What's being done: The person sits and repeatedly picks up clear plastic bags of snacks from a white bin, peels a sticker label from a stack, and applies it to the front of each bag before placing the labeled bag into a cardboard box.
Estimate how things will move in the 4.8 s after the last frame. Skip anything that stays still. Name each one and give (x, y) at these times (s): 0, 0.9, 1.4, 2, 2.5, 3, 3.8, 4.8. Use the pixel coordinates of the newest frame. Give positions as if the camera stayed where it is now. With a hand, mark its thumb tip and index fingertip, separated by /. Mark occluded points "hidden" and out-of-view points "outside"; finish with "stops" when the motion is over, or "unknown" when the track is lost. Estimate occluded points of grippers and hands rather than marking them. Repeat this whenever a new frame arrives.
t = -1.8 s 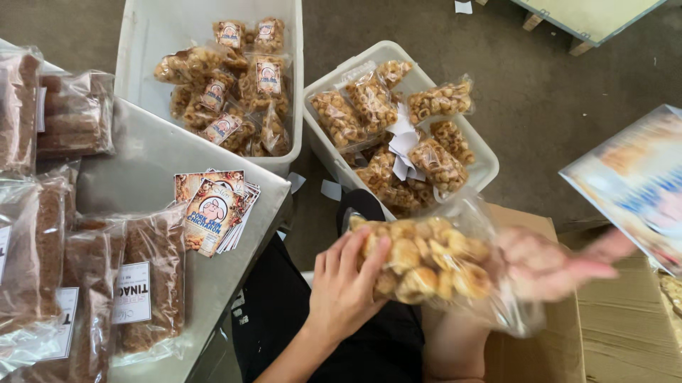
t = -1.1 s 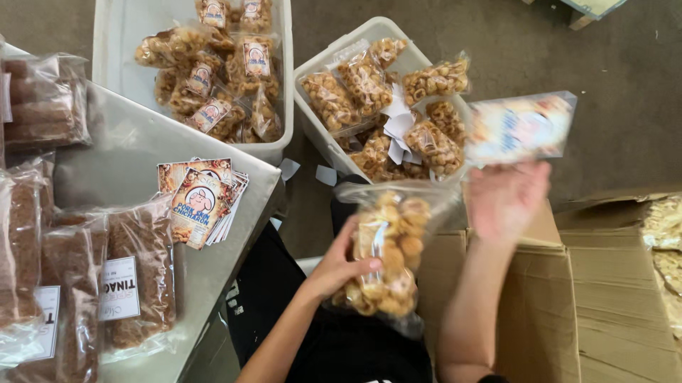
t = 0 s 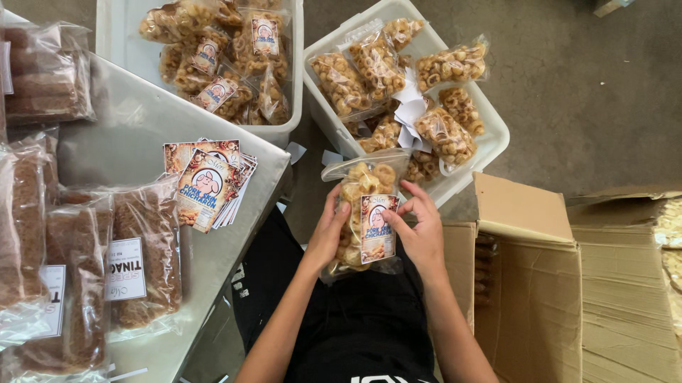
clear bag of pork rinds: (364, 213) (360, 214) (477, 98) outside stops
colorful pig sticker label: (377, 228) (370, 223) (487, 98) hidden hidden hidden hidden hidden
colorful pig sticker label: (204, 189) (204, 189) (204, 189) (204, 189) (204, 189) (224, 202) (331, 219) (353, 227)
left hand: (346, 204)/(344, 185) (337, 204)/(348, 187) (284, 194)/(268, 173) (226, 166)/(189, 149) (240, 164)/(210, 136) (239, 173)/(224, 166) (349, 214)/(340, 209) (346, 224)/(356, 216)
right hand: (384, 213)/(397, 213) (384, 219)/(400, 179) (484, 131)/(474, 105) (337, 158)/(333, 145) (322, 185)/(321, 168) (310, 193)/(307, 179) (359, 221)/(360, 217) (355, 210)/(354, 210)

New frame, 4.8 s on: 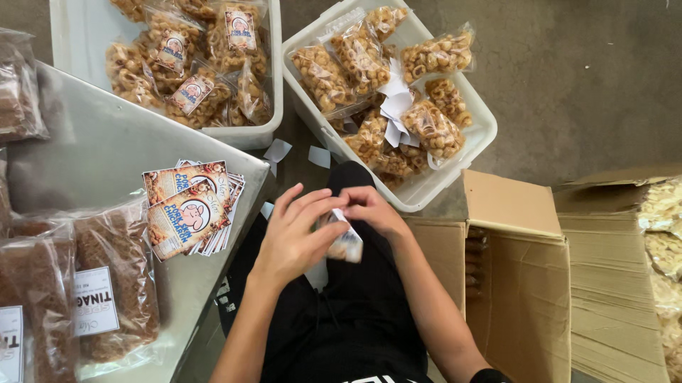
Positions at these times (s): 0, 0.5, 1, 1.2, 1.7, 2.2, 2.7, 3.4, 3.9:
clear bag of pork rinds: (322, 80) (322, 80) (312, 61) (315, 68) (355, 116) (353, 206) (348, 205) (344, 207) (341, 206)
colorful pig sticker label: (341, 236) (327, 201) (319, 87) (321, 82) outside (516, 181) (355, 227) (351, 221) (351, 215)
left hand: (334, 233)/(343, 225) (340, 190)/(343, 173) (339, 208)/(339, 187) (337, 206)/(336, 187) (342, 160)/(344, 134) (347, 219)/(335, 182) (330, 202)/(326, 186) (327, 209)/(322, 185) (321, 198)/(320, 183)
right hand: (344, 213)/(343, 213) (353, 209)/(353, 198) (336, 125)/(339, 97) (342, 110)/(340, 92) (464, 115)/(487, 6) (508, 185)/(488, 177) (379, 215)/(377, 217) (373, 210)/(374, 215) (350, 219)/(382, 179)

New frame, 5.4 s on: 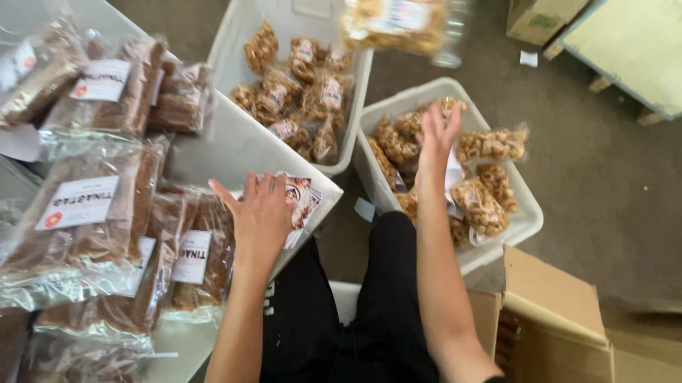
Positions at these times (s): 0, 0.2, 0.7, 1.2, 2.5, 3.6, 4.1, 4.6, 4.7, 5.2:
clear bag of pork rinds: (400, 23) (289, 10) (285, 36) stops
colorful pig sticker label: (405, 14) (289, 14) (287, 31) stops
labeled bag of pork rinds: hidden hidden hidden hidden (419, 188) (419, 188) (406, 195) (444, 177) (448, 195) (454, 216)
colorful pig sticker label: (290, 200) (290, 200) (290, 200) (276, 213) (395, 274) (407, 231) (518, 238) (530, 189) (522, 196) (526, 227)
left hand: (293, 202)/(281, 173) (284, 196)/(273, 182) (283, 201)/(275, 186) (279, 184)/(276, 179) (396, 264)/(395, 257) (407, 228)/(410, 212) (393, 198)/(389, 193) (405, 217)/(410, 209) (401, 226)/(407, 224) (396, 224)/(373, 191)
right hand: (429, 118)/(456, 106) (386, 167)/(398, 147) (367, 194)/(365, 182) (343, 211)/(341, 201) (399, 260)/(402, 258) (405, 245)/(410, 237) (511, 282)/(517, 272) (516, 227)/(508, 210) (540, 248)/(500, 212) (484, 259)/(484, 242)

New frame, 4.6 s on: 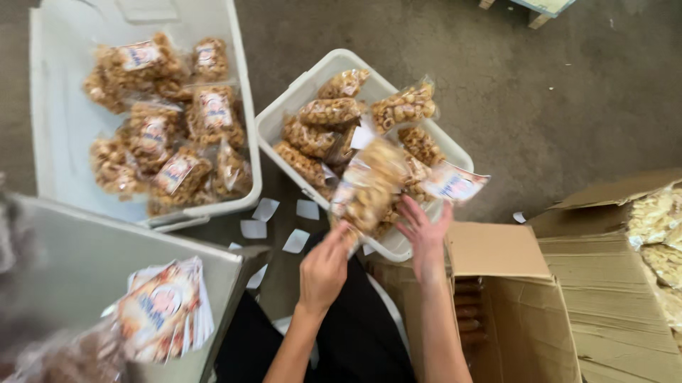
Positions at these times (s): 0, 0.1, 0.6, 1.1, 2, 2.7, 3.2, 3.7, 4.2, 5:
labeled bag of pork rinds: (369, 188) (379, 205) (396, 213) (180, 81) (151, 104) stops
colorful pig sticker label: (456, 183) (451, 189) (463, 215) (539, 238) (508, 226) (351, 270) (344, 266) (345, 263) (346, 257) (395, 178)
clear bag of pork rinds: (413, 176) (413, 176) (413, 176) (413, 176) (404, 148) (345, 257) (339, 259) (338, 260) (337, 251) (389, 182)
left hand: (342, 243)/(345, 234) (339, 260)/(343, 257) (334, 259)/(297, 230) (275, 123)/(253, 128) (393, 167)/(393, 139) (325, 236)/(318, 214) (312, 242)/(314, 219) (311, 239)/(311, 227) (313, 238)/(308, 226) (321, 241)/(323, 235)
right hand: (454, 221)/(445, 194) (483, 232)/(438, 197) (435, 253)/(432, 227) (482, 257)/(520, 241) (451, 259)/(500, 249) (368, 255)/(367, 258) (359, 254)/(358, 258) (346, 265)/(376, 234) (317, 328)/(331, 271) (407, 184)/(416, 171)

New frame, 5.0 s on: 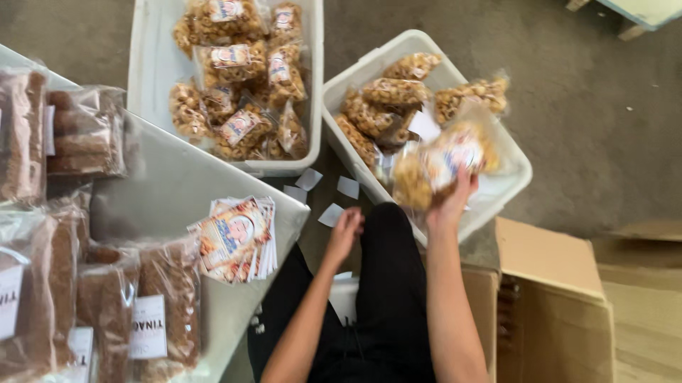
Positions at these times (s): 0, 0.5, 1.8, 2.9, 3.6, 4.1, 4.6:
colorful pig sticker label: (454, 157) (210, 105) stops
clear bag of pork rinds: (445, 162) (216, 109) stops
labeled bag of pork rinds: hidden (414, 119) (488, 102) (162, 59) stops
labeled bag of pork rinds: (395, 93) (395, 93) (395, 93) (380, 112) (383, 121) (247, 80) (232, 49)
clear bag of pork rinds: hidden hidden (369, 109) (365, 147) (372, 150) (372, 150) (370, 175)
clear bag of pork rinds: (471, 98) (471, 98) (471, 98) (471, 98) (471, 98) (440, 106) (421, 113)
left hand: (360, 215)/(362, 211) (354, 215)/(354, 214) (360, 126)/(346, 104) (349, 158)/(337, 141) (384, 146)/(352, 140) (250, 128)/(258, 114) (370, 176)/(372, 168)
right hand: (460, 168)/(469, 159) (430, 125)/(441, 111) (516, 142)/(526, 141) (387, 132)/(394, 109) (397, 157)/(411, 150) (457, 119)/(469, 106) (389, 205)/(398, 181)

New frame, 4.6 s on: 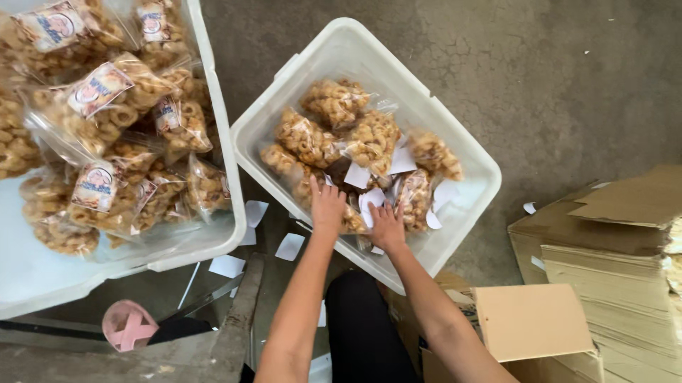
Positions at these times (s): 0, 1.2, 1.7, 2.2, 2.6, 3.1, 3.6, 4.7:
clear bag of pork rinds: (339, 211) outside outside outside outside outside stops
left hand: (339, 206)/(340, 194) outside/(353, 327) outside/(374, 367) outside/(363, 349) outside outside outside outside
right hand: (362, 229)/(371, 199) (438, 369)/(446, 321) outside/(409, 330) outside outside outside outside outside

